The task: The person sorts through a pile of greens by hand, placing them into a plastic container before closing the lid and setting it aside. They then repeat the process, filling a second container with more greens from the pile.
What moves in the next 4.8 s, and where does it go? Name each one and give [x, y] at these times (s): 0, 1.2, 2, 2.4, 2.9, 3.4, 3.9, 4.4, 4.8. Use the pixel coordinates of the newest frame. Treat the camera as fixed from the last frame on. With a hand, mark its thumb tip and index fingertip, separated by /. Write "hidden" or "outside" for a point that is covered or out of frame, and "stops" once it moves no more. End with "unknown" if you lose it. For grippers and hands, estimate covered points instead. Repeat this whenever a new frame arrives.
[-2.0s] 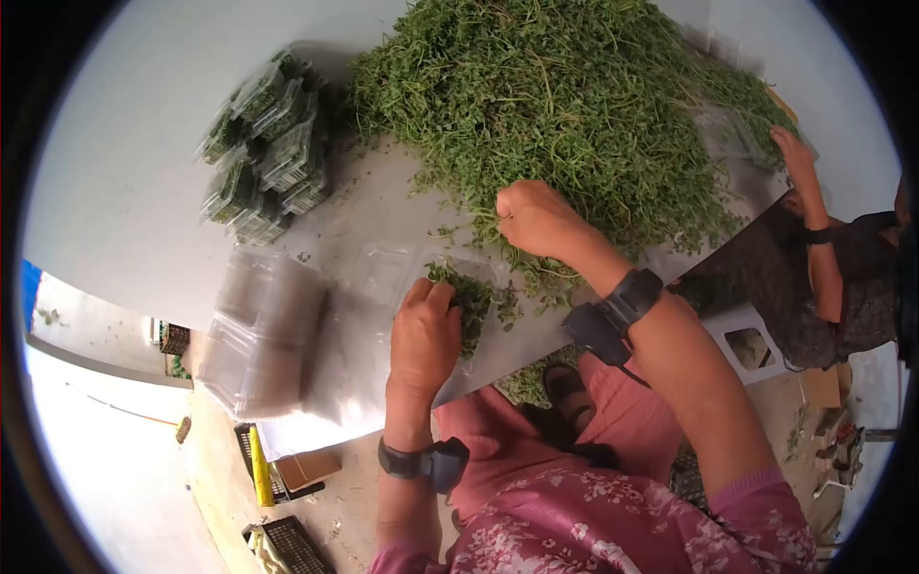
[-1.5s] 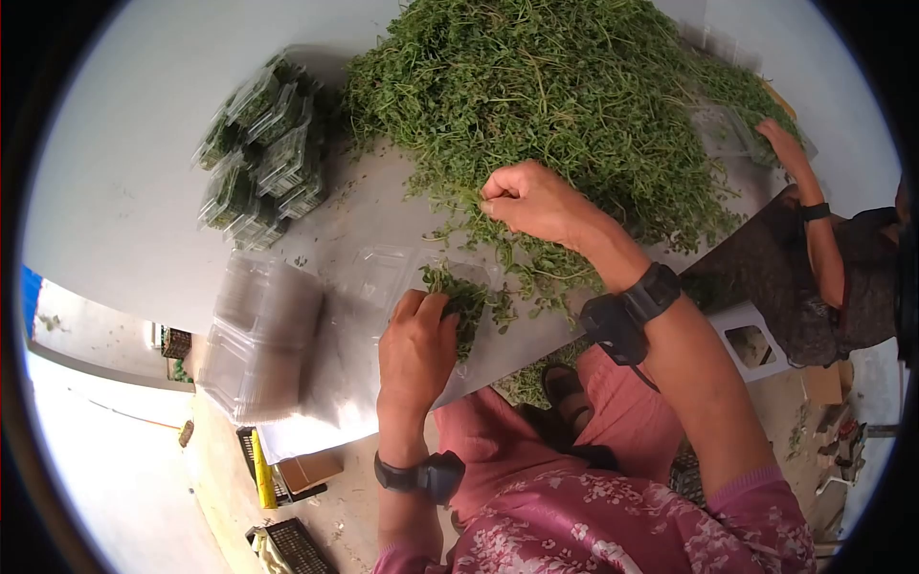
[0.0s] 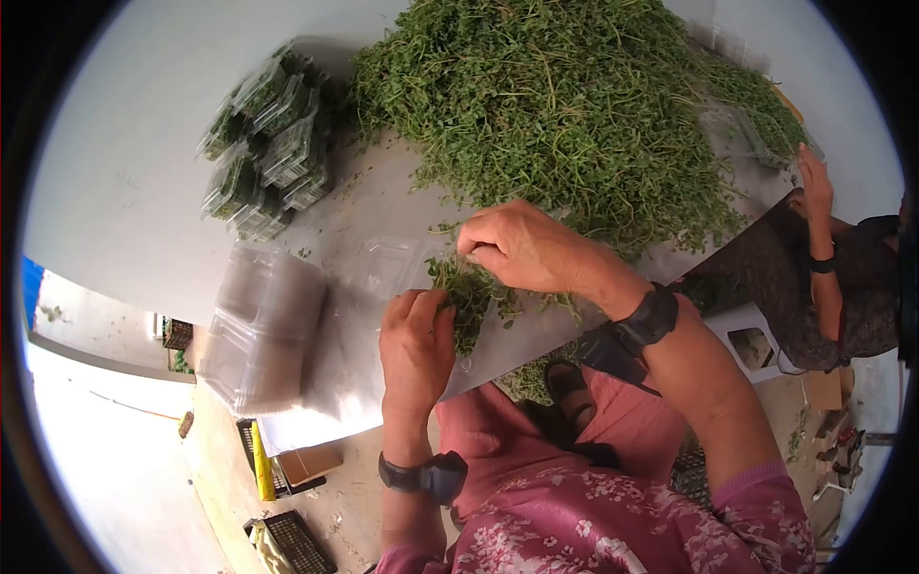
left hand: [444, 313]/[444, 297] [458, 308]/[457, 300] [444, 305]/[441, 300] [464, 335]/[444, 325] [463, 334]/[451, 327] stops
right hand: [478, 251]/[470, 248] [476, 251]/[474, 247] [501, 258]/[499, 253] [508, 248]/[503, 241] [528, 255]/[519, 242] [535, 250]/[532, 253] [535, 261]/[529, 255] [536, 237]/[536, 239] [521, 226]/[520, 222]

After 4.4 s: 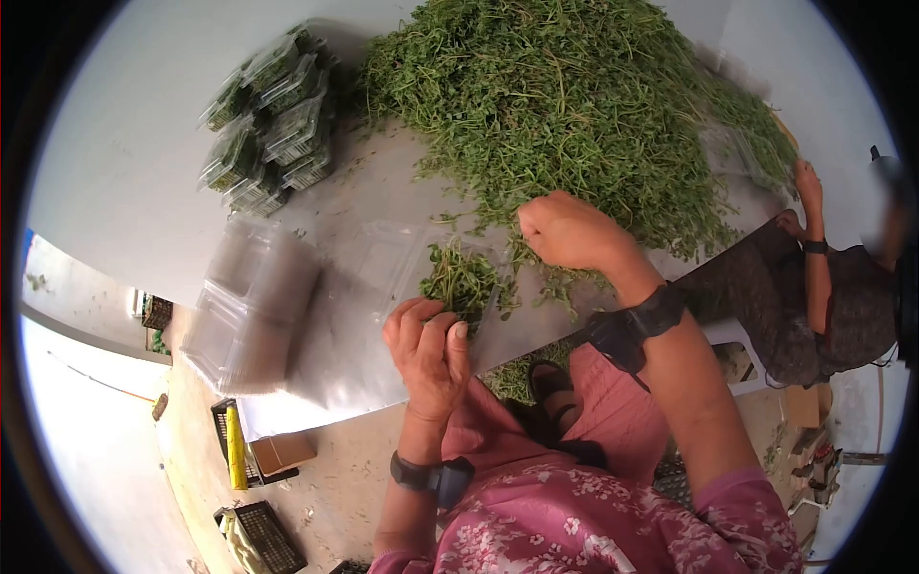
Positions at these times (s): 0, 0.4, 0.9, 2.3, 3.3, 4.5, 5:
left hand: [458, 322]/[452, 318] [459, 319]/[452, 317] [460, 322]/[444, 304] [489, 336]/[466, 317] [475, 327]/[441, 295] [495, 332]/[470, 312] [482, 325]/[465, 314]
right hand: [539, 233]/[539, 235] [527, 221]/[526, 217] [477, 227]/[477, 218] [524, 224]/[526, 222] [469, 277]/[465, 270] [519, 240]/[514, 237] [527, 262]/[529, 253]

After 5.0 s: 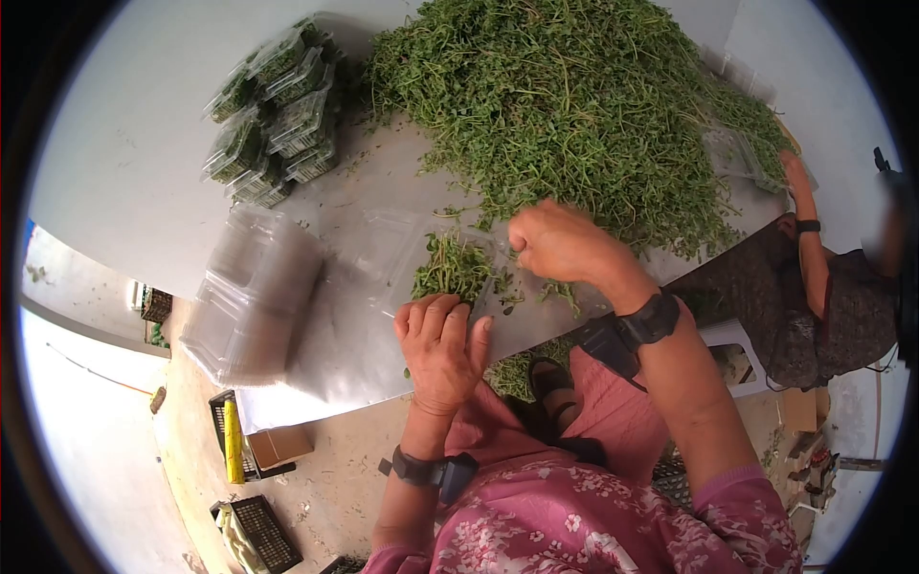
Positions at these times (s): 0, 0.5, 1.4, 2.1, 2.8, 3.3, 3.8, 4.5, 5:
right hand: [530, 257]/[532, 247] [504, 274]/[518, 257] [518, 214]/[517, 209] [516, 225]/[514, 219] [521, 225]/[514, 227] [493, 238]/[497, 234] [502, 237]/[509, 235] stops

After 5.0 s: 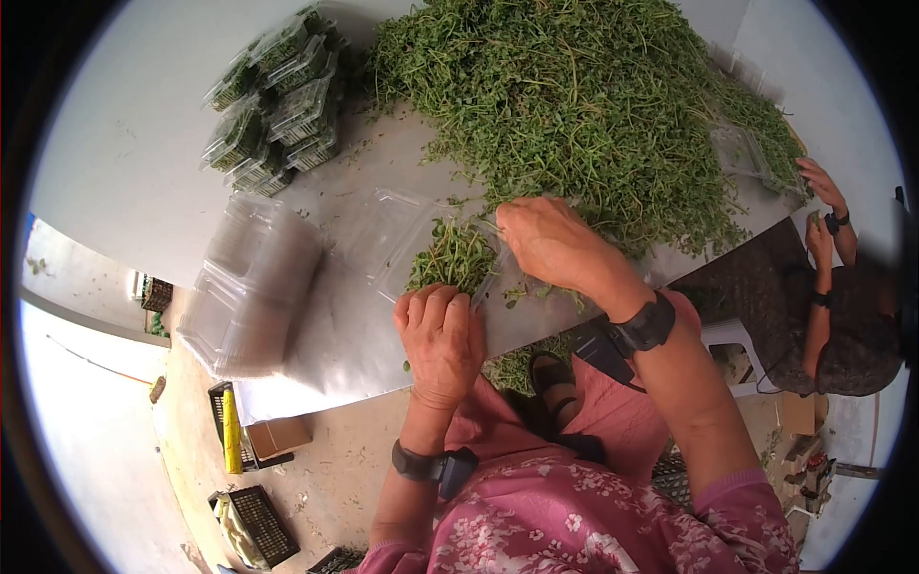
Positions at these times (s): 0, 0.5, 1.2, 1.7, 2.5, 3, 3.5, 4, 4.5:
right hand: [510, 228]/[517, 229] [512, 220]/[517, 221] [560, 217]/[562, 206] [521, 235]/[525, 230] [588, 223]/[583, 193] [567, 191]/[563, 182] [548, 200]/[551, 189] [523, 247]/[521, 233] [522, 250]/[519, 236]

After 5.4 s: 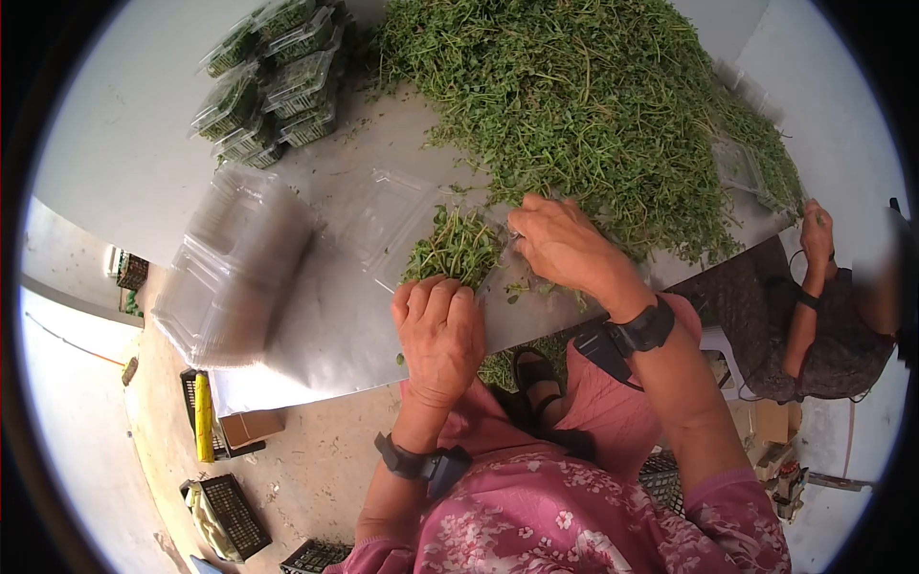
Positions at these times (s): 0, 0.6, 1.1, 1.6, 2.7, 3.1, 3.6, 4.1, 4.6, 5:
left hand: [473, 305]/[470, 291] [473, 304]/[470, 291] [472, 305]/[470, 291] [473, 306]/[470, 292] [474, 306]/[470, 291] [473, 304]/[471, 292] [473, 306]/[471, 290] [470, 310]/[465, 274] [508, 309]/[470, 255] [506, 308]/[492, 254]
right hand: [525, 243]/[523, 230] [537, 218]/[540, 217] [577, 200]/[578, 188] [570, 202]/[577, 200] [536, 181]/[540, 182] [543, 173]/[541, 170] [520, 180]/[521, 178] [539, 181]/[539, 179] [582, 192]/[585, 193] [575, 207]/[578, 203]

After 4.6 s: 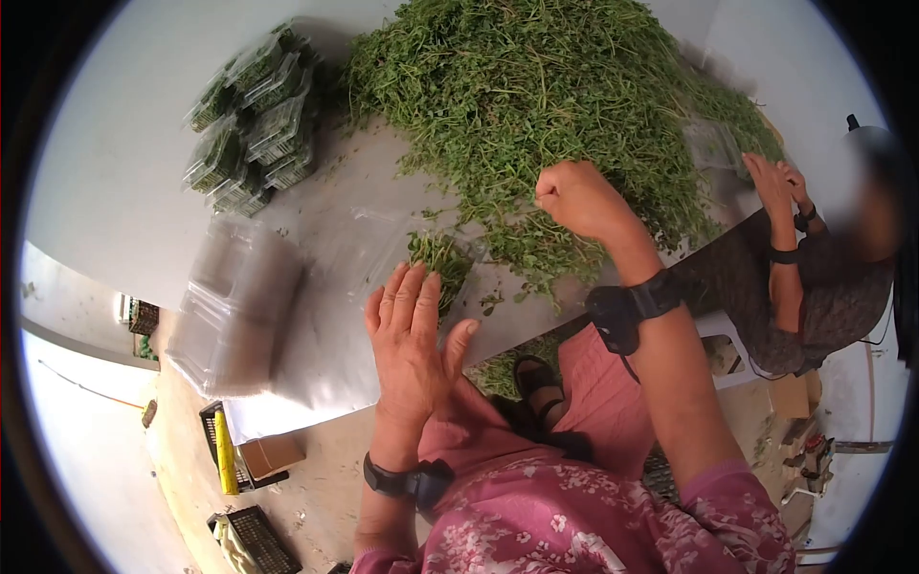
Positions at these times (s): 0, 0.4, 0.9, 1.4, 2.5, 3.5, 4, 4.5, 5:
leafy green sprig: hidden hidden hidden hidden hidden [495, 253] [487, 230] [457, 249] [448, 260]
left hand: [476, 321]/[435, 275] [480, 320]/[459, 271] [469, 319]/[456, 277] stops
right hand: [544, 199]/[548, 199] [540, 214]/[544, 210] [536, 197]/[530, 195] [518, 189]/[513, 188] [516, 203]/[522, 200] [500, 228]/[499, 227] [487, 190]/[488, 189] [462, 212]/[462, 209] [450, 232]/[451, 230]

